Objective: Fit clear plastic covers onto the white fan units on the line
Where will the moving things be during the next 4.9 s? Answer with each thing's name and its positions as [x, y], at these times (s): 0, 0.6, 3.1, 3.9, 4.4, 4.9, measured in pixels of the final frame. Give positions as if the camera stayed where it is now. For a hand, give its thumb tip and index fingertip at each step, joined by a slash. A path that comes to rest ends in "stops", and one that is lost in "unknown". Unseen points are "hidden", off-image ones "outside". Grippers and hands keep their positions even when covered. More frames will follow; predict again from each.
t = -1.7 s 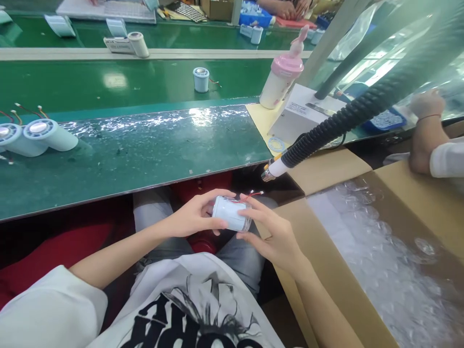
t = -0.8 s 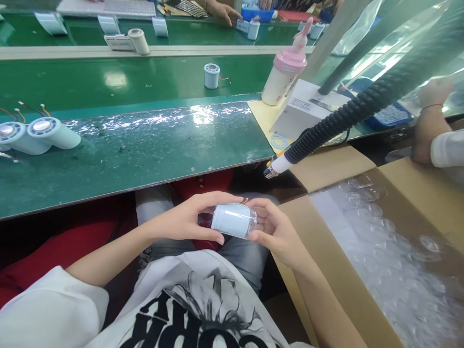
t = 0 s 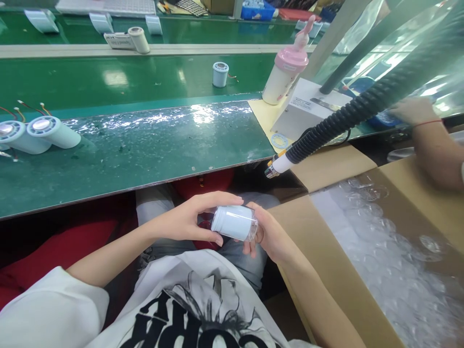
white fan unit with wires: [233, 222] [232, 215] [197, 70] stops
clear plastic cover: [241, 224] [239, 217] [198, 72] stops
white fan unit with wires: [54, 132] [54, 132] [157, 179] [235, 212] [236, 210] [236, 214]
clear plastic cover: hidden hidden [257, 212] [244, 215] [243, 214] [245, 218]
left hand: [223, 247]/[244, 203] [227, 235]/[240, 199] [174, 156]/[187, 172] [232, 234]/[245, 200] [233, 229]/[244, 194] [229, 237]/[248, 197]
right hand: [252, 205]/[242, 218] [259, 214]/[233, 212] [244, 212]/[243, 194] [253, 205]/[254, 218] [248, 230]/[245, 209] [248, 235]/[249, 206]

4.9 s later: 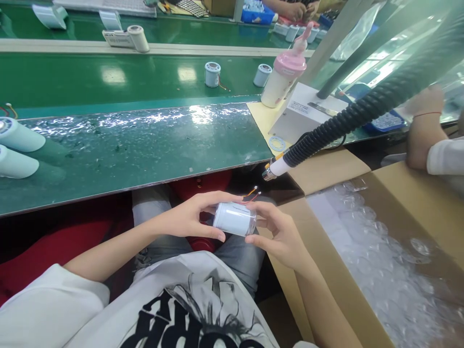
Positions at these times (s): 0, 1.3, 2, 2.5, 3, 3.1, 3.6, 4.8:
white fan unit with wires: [233, 218] [234, 224] [234, 222] [233, 228] [232, 231] [232, 232] [239, 208] [236, 227]
clear plastic cover: [242, 220] [243, 226] [242, 225] [241, 232] [242, 235] [242, 236] [247, 213] [245, 230]
left hand: [226, 240]/[245, 200] [223, 244]/[246, 207] [222, 249]/[242, 196] [221, 254]/[243, 203] [218, 260]/[244, 208] [217, 260]/[245, 208] [232, 225]/[245, 185] [223, 254]/[249, 210]
right hand: [245, 237]/[247, 209] [255, 208]/[245, 221] [252, 204]/[239, 233] [247, 243]/[248, 221] [242, 254]/[249, 229] [243, 256]/[249, 227] [245, 231]/[255, 208] [246, 251]/[252, 224]

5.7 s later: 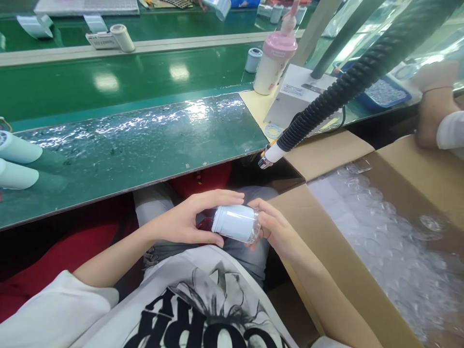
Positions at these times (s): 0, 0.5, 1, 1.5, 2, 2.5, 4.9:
white fan unit with wires: [233, 222] [232, 223] [232, 215] [233, 219] [245, 210] [265, 214] hidden
clear plastic cover: [243, 225] [241, 225] [239, 216] [239, 221] [249, 212] [268, 215] hidden
left hand: [221, 248]/[245, 204] [219, 249]/[243, 203] [228, 236]/[238, 197] [225, 239]/[243, 195] unknown
right hand: [254, 211]/[247, 215] [248, 198]/[237, 236] [268, 228]/[244, 198] [245, 239]/[241, 208] [254, 233]/[247, 200] [281, 241]/[272, 203] unknown

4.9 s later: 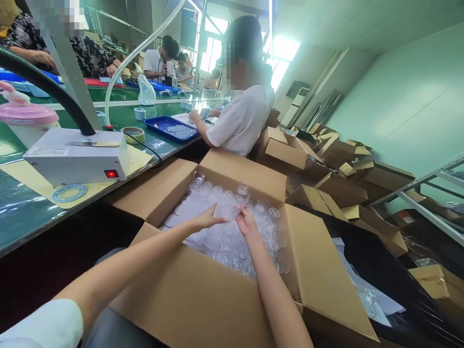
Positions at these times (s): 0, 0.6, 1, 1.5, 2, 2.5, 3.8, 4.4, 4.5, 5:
bunch of clear plastic covers: [228, 210] [201, 200] [207, 207] [216, 238] [210, 208] [219, 215] [221, 216] [231, 223] [216, 206] [234, 243]
left hand: [229, 219]/[227, 206] [208, 198]/[207, 197] [214, 210]/[212, 208] [219, 237]/[213, 233] [213, 207]/[211, 203] [218, 214]/[216, 212] [226, 216]/[224, 213] [230, 220]/[228, 217] [224, 211]/[222, 209] [235, 251]/[232, 246]

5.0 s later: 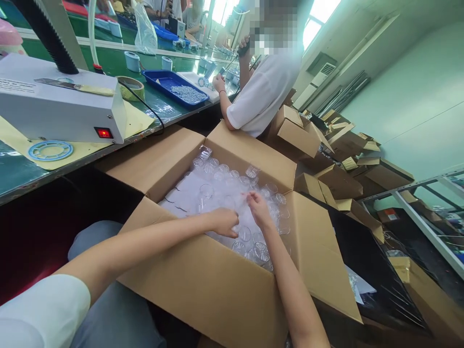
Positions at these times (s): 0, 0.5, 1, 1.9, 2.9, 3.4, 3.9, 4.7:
bunch of clear plastic covers: [238, 224] [248, 218] [235, 195] [225, 183] [192, 177] [192, 183] [199, 193] [197, 193]
left hand: [239, 233]/[236, 228] [253, 220]/[252, 215] [240, 197]/[237, 194] [229, 185]/[225, 181] [197, 179]/[196, 175] [201, 188]/[197, 192] [194, 201]/[195, 202] [194, 198]/[195, 196]
right hand: [241, 195]/[241, 194] [253, 192]/[253, 195] [243, 206]/[243, 205] [235, 243]/[235, 241] [222, 229]/[226, 231] [198, 165]/[200, 161] [205, 155]/[206, 157] [197, 152]/[199, 152]

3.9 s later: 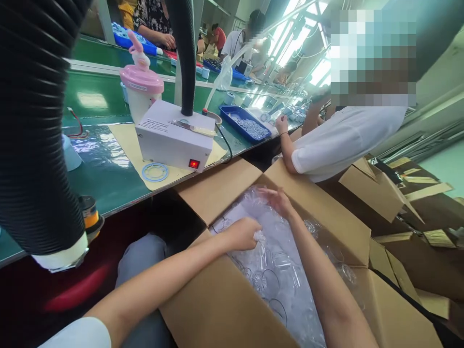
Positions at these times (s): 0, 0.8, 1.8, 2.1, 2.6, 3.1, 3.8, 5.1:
bunch of clear plastic covers: [259, 235] [257, 233] [252, 225] [245, 214] [247, 219] [245, 209] [248, 209] [251, 210]
left hand: [251, 242]/[253, 244] [252, 238]/[254, 237] [259, 227]/[252, 226] [248, 220]/[245, 207] [242, 225]/[247, 223] [245, 219]/[247, 223] [249, 216]/[248, 219] [251, 224]/[255, 208]
right hand: [263, 188]/[261, 188] [254, 183]/[256, 183] unknown

